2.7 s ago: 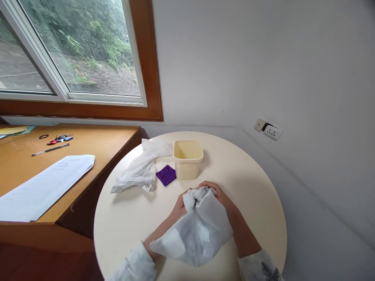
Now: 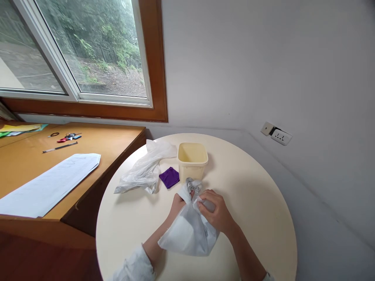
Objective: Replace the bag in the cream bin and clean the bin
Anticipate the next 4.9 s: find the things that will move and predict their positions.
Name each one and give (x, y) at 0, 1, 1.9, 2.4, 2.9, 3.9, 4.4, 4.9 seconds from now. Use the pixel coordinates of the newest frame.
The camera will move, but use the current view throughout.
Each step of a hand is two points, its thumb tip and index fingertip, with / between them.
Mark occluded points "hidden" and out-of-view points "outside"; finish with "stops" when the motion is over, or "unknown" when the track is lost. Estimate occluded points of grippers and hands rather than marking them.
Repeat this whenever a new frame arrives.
white knotted trash bag: (190, 222) (187, 224) (187, 224) (187, 224) (188, 223) (192, 225) (197, 226) (200, 230)
left hand: (197, 195)/(196, 189) (195, 193)/(192, 194) (196, 198)/(193, 196) (196, 198)/(193, 195) (196, 198)/(194, 193) (198, 197)/(198, 199) (197, 201)/(194, 206) (197, 207)/(201, 210)
right hand: (200, 203)/(200, 206) (194, 210)/(194, 214) (193, 210)/(195, 214) (193, 210)/(195, 214) (195, 202)/(194, 202) (199, 195)/(200, 199) (204, 191)/(203, 195) (202, 198)/(199, 198)

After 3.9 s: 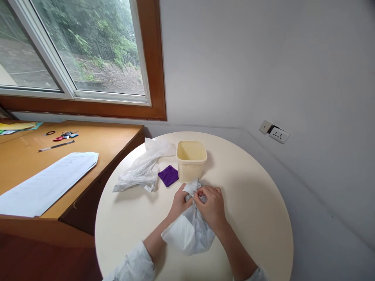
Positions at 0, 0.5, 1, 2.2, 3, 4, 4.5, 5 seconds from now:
white knotted trash bag: (191, 222) (197, 222) (200, 227) (195, 223) (204, 215) (196, 222) (244, 186) (229, 146)
left hand: (197, 195)/(197, 197) (196, 198)/(193, 204) (197, 205)/(200, 207) (195, 190)/(198, 183) (201, 198)/(202, 197) (196, 194)/(196, 192) (192, 189)/(193, 190) (191, 187)/(192, 188)
right hand: (198, 192)/(199, 197) (203, 189)/(202, 192) (201, 196)/(198, 195) (197, 194)/(195, 195) (211, 185)/(210, 186) (202, 211)/(202, 209) (245, 178)/(246, 173) (233, 148)/(234, 145)

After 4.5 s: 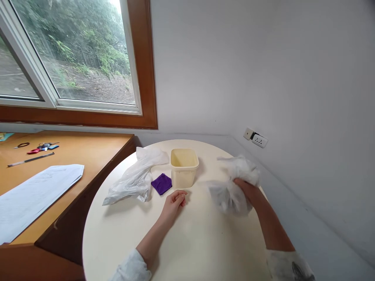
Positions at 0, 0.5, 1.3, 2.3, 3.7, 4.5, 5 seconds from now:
white knotted trash bag: (233, 187) (219, 152) (224, 156) stops
left hand: (186, 194)/(188, 195) (185, 192)/(186, 194) (189, 199)/(189, 201) (181, 207)/(183, 209) unknown
right hand: (234, 180)/(234, 176) (222, 154)/(222, 151) (213, 196)/(207, 189) (211, 200)/(206, 193) (198, 230)/(194, 210) unknown

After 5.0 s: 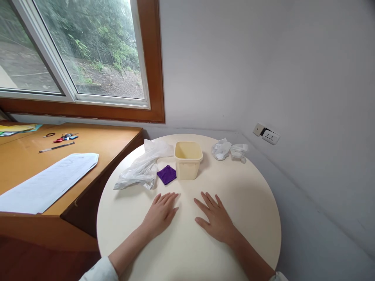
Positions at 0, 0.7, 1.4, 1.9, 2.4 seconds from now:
cream plastic bin: (188, 160) (188, 160) (188, 160) (203, 176) (209, 185)
purple cloth: (167, 175) (186, 194) (199, 204) (237, 182) (202, 197)
left hand: (175, 208)/(180, 194) (180, 205)/(186, 205) (185, 168)/(184, 162) (191, 192)/(193, 195) (191, 199)/(199, 198)

